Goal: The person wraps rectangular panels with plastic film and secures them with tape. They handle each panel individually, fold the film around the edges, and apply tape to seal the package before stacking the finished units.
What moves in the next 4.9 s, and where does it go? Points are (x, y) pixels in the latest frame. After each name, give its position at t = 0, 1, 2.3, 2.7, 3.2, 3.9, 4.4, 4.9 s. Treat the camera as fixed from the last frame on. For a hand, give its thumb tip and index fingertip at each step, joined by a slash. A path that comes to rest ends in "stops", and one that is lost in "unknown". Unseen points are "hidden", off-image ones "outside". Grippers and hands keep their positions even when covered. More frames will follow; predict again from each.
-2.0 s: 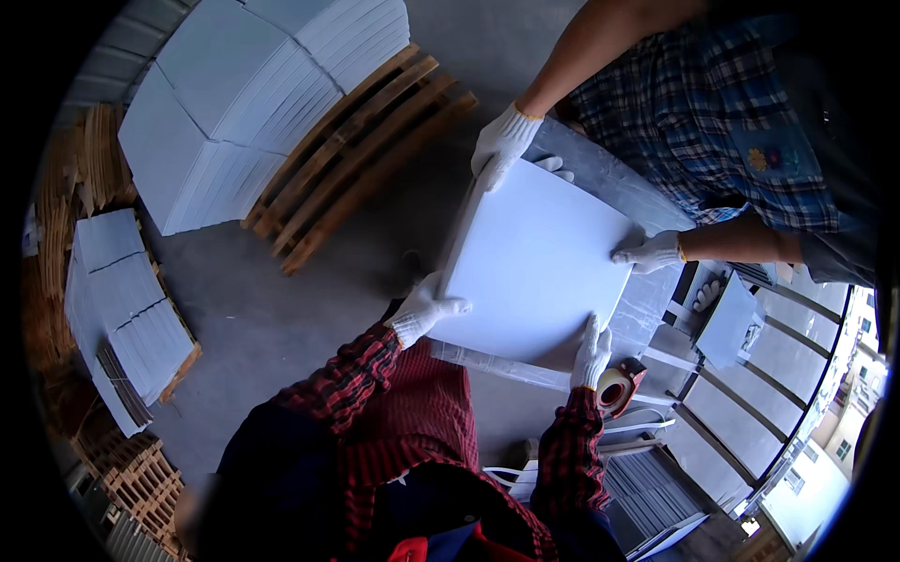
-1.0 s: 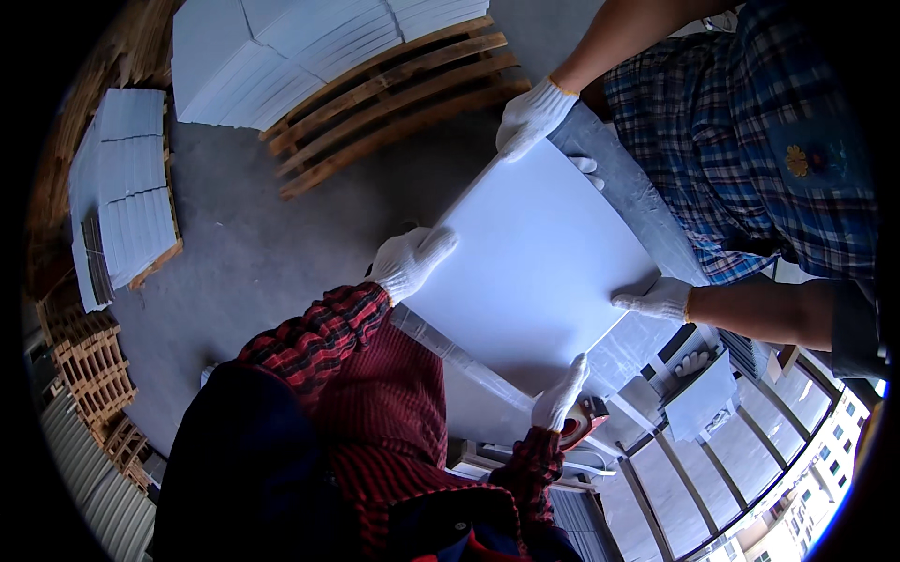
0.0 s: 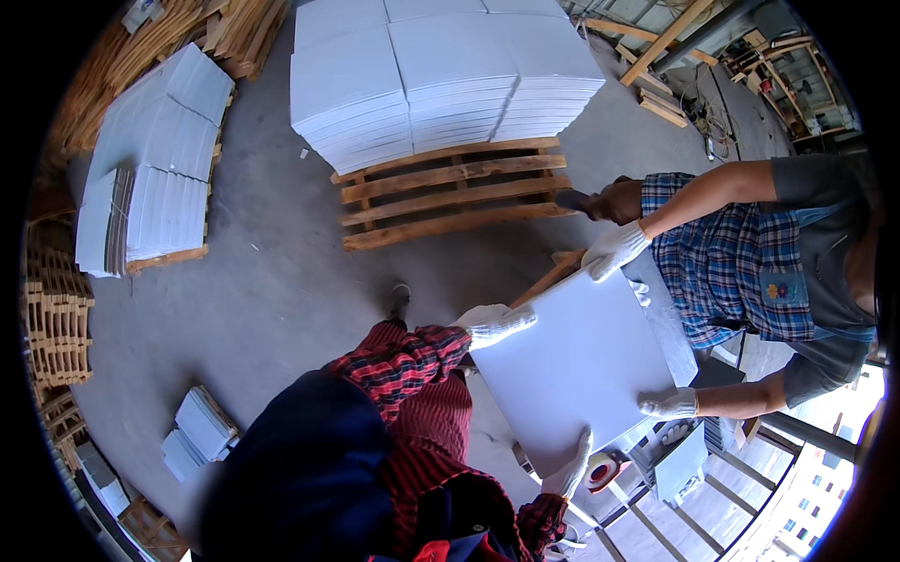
white square box: (574, 365) (377, 226) (382, 209) (379, 213) (381, 211) (382, 216) (384, 231) (365, 231)
left hand: (530, 330)/(515, 333) (360, 208)/(349, 205) (353, 189)/(346, 184) (333, 193)/(335, 208) (348, 199)/(349, 199) (330, 223)/(344, 236) (354, 251)/(351, 249) (353, 247)/(353, 243)
right hand: (590, 433)/(577, 424) (408, 292)/(389, 287) (396, 258)/(391, 266) (408, 264)/(402, 272) (416, 265)/(409, 270) (402, 253)/(396, 264) (400, 243)/(392, 252) (417, 236)/(412, 249)

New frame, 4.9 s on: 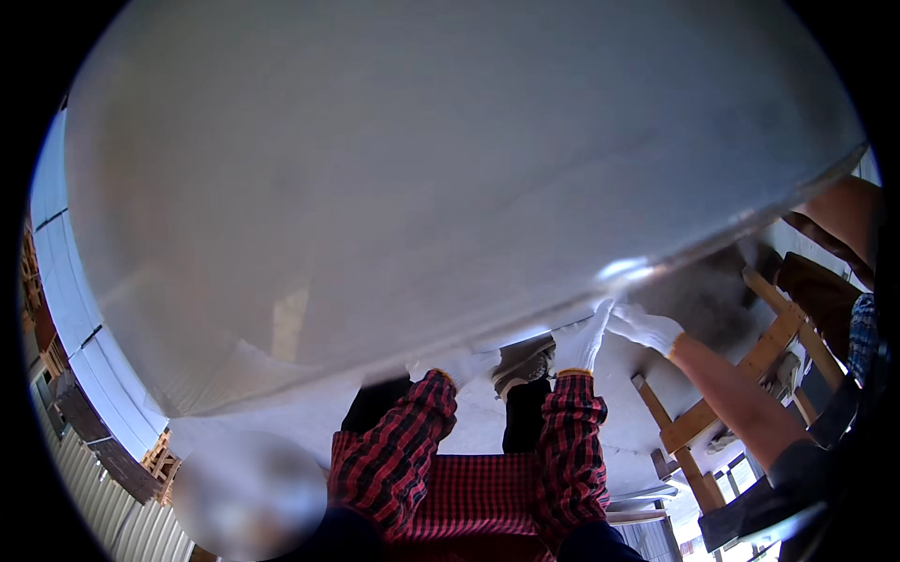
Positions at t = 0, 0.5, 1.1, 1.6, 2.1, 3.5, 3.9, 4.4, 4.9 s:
white square box: (526, 333) (526, 280) (522, 246) stops
left hand: (493, 337)/(482, 314) (451, 313)/(473, 321) (351, 349)/(354, 348) (347, 455)/(350, 438) (535, 544)/(539, 521) (646, 546)/(642, 533) (654, 530)/(649, 517) (682, 541)/(680, 532) (666, 559)/(665, 551)
right hand: (607, 301)/(581, 296) (589, 300)/(566, 290) (542, 499)/(529, 480) (493, 561)/(491, 546) (480, 554)/(472, 542) outside/(567, 560) (590, 554)/(589, 547) outside outside

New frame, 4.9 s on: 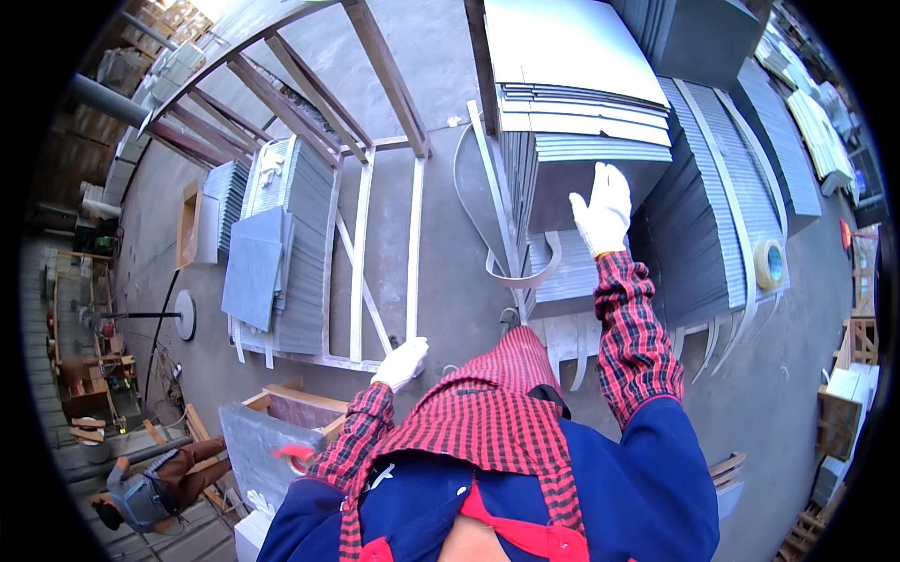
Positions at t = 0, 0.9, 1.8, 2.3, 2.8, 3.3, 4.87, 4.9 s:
gray square tile: (579, 197) (587, 249) (449, 320) (297, 411) (286, 451) (303, 437) (276, 459) (277, 458)
red tape dispenser: (297, 458) (297, 458) (297, 458) (294, 485) (297, 519) stops
loose white glove: (259, 502) (259, 502) (259, 502) (259, 502) (259, 502) (259, 502) (284, 452) (289, 444)
left hand: (425, 347)/(429, 343) (437, 328)/(437, 323) (329, 446)/(310, 445) (309, 469)/(311, 467) (307, 501)/(298, 504) (305, 471)/(292, 471) (291, 481)/(281, 482) (291, 482)/(281, 482)
right hand: (578, 194)/(601, 165) (625, 208)/(623, 195) (492, 321)/(508, 297) (299, 413)/(304, 401) (269, 440)/(273, 431) (280, 397)/(297, 389) (297, 464)/(291, 468) (312, 463)/(305, 467)

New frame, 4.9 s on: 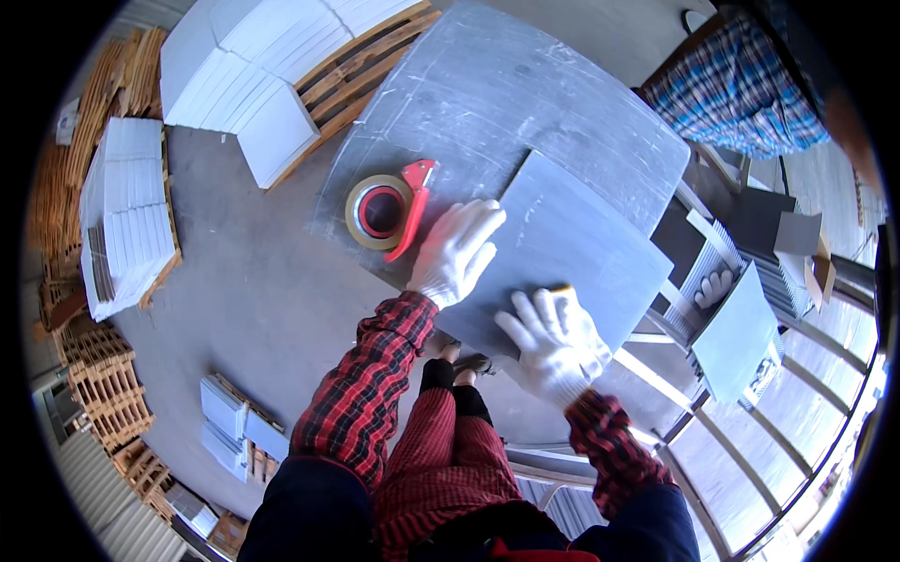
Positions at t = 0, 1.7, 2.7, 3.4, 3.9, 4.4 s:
gray square tile: (557, 261) (571, 298) (567, 320) (585, 308) (598, 251) (598, 251)
loose white glove: (568, 318) (521, 254) (563, 365) (544, 376) (523, 391) (426, 512)
left hand: (490, 244)/(497, 214) (456, 208)/(462, 174) (486, 251)/(499, 226) (481, 294)/(494, 251) (486, 267)/(490, 224) (414, 422)/(421, 410)
right hand: (516, 356)/(510, 314) (515, 252)/(546, 256) (600, 350)/(609, 345) (592, 353)/(587, 344) (545, 369)/(552, 358) (447, 524)/(452, 517)

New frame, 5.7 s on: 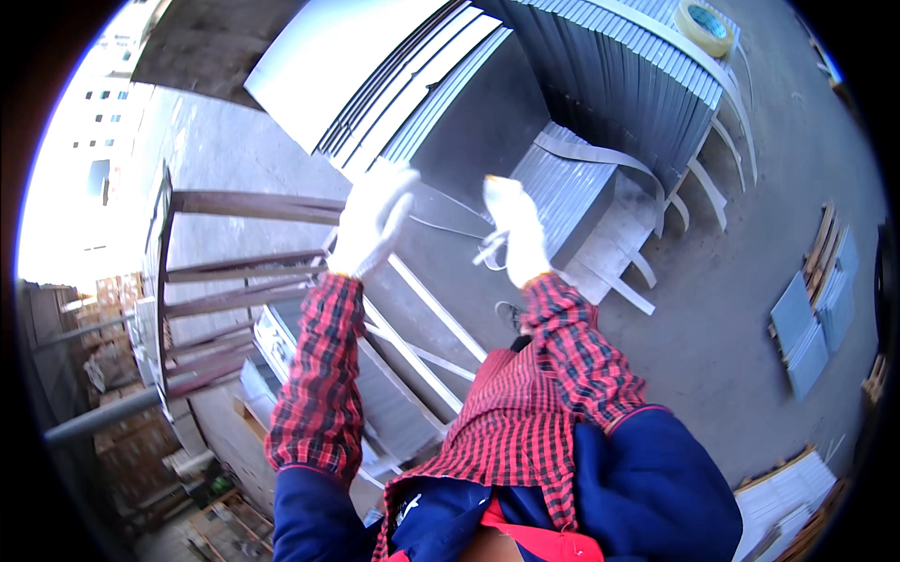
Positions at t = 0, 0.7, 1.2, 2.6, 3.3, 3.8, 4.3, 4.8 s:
loose white glove: (498, 222) (517, 65) (490, 187) (508, 205) (542, 185) stops
gray square tile: (478, 133) (478, 133) (478, 133) (478, 133) (494, 118) (498, 138) (546, 166) (455, 274)
left hand: (405, 200)/(412, 174) (424, 122)/(433, 101) (422, 124)/(430, 103) (427, 119)/(434, 98) (427, 129)/(429, 103) (430, 131)/(430, 105) (433, 125)/(431, 100) (480, 355)/(504, 332)
right hand: (511, 203)/(502, 196) (486, 75)/(509, 53) (462, 189)/(488, 178) (504, 196)/(516, 194) (465, 128)/(446, 95) (504, 142)/(485, 118) (552, 151)/(547, 148) (456, 271)/(452, 257)

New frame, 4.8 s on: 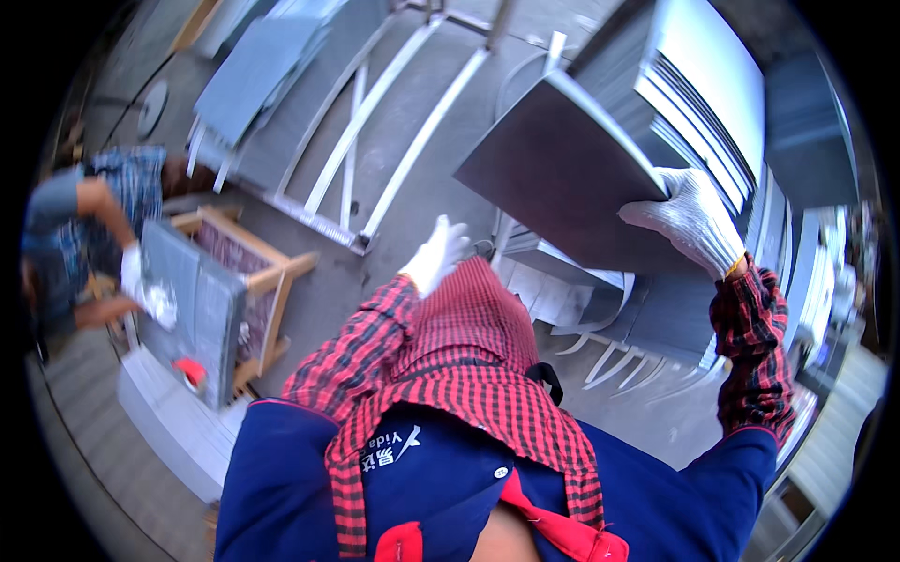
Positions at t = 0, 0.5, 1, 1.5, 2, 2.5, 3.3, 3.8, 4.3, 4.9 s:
gray square tile: (570, 183) (336, 294) (300, 319) (269, 322) (279, 315) (280, 317) (215, 308) (190, 268) (244, 285) (259, 285)
left hand: (442, 217)/(461, 229) (276, 340)/(270, 324) (250, 379)/(255, 371) (235, 378)/(242, 376) (223, 336)/(230, 347) (238, 362)/(246, 372) (203, 403)/(210, 383) (168, 355)/(183, 338) (187, 333)/(215, 326) (196, 337)/(222, 330)
right hand: (633, 211)/(628, 196) (374, 277)/(379, 270) (314, 265)/(330, 265) (257, 262)/(282, 262) (264, 263)/(286, 262) (250, 264)/(273, 264) (185, 222)/(223, 226) (186, 220)/(178, 196) (255, 235)/(251, 226) (279, 223)/(272, 212)

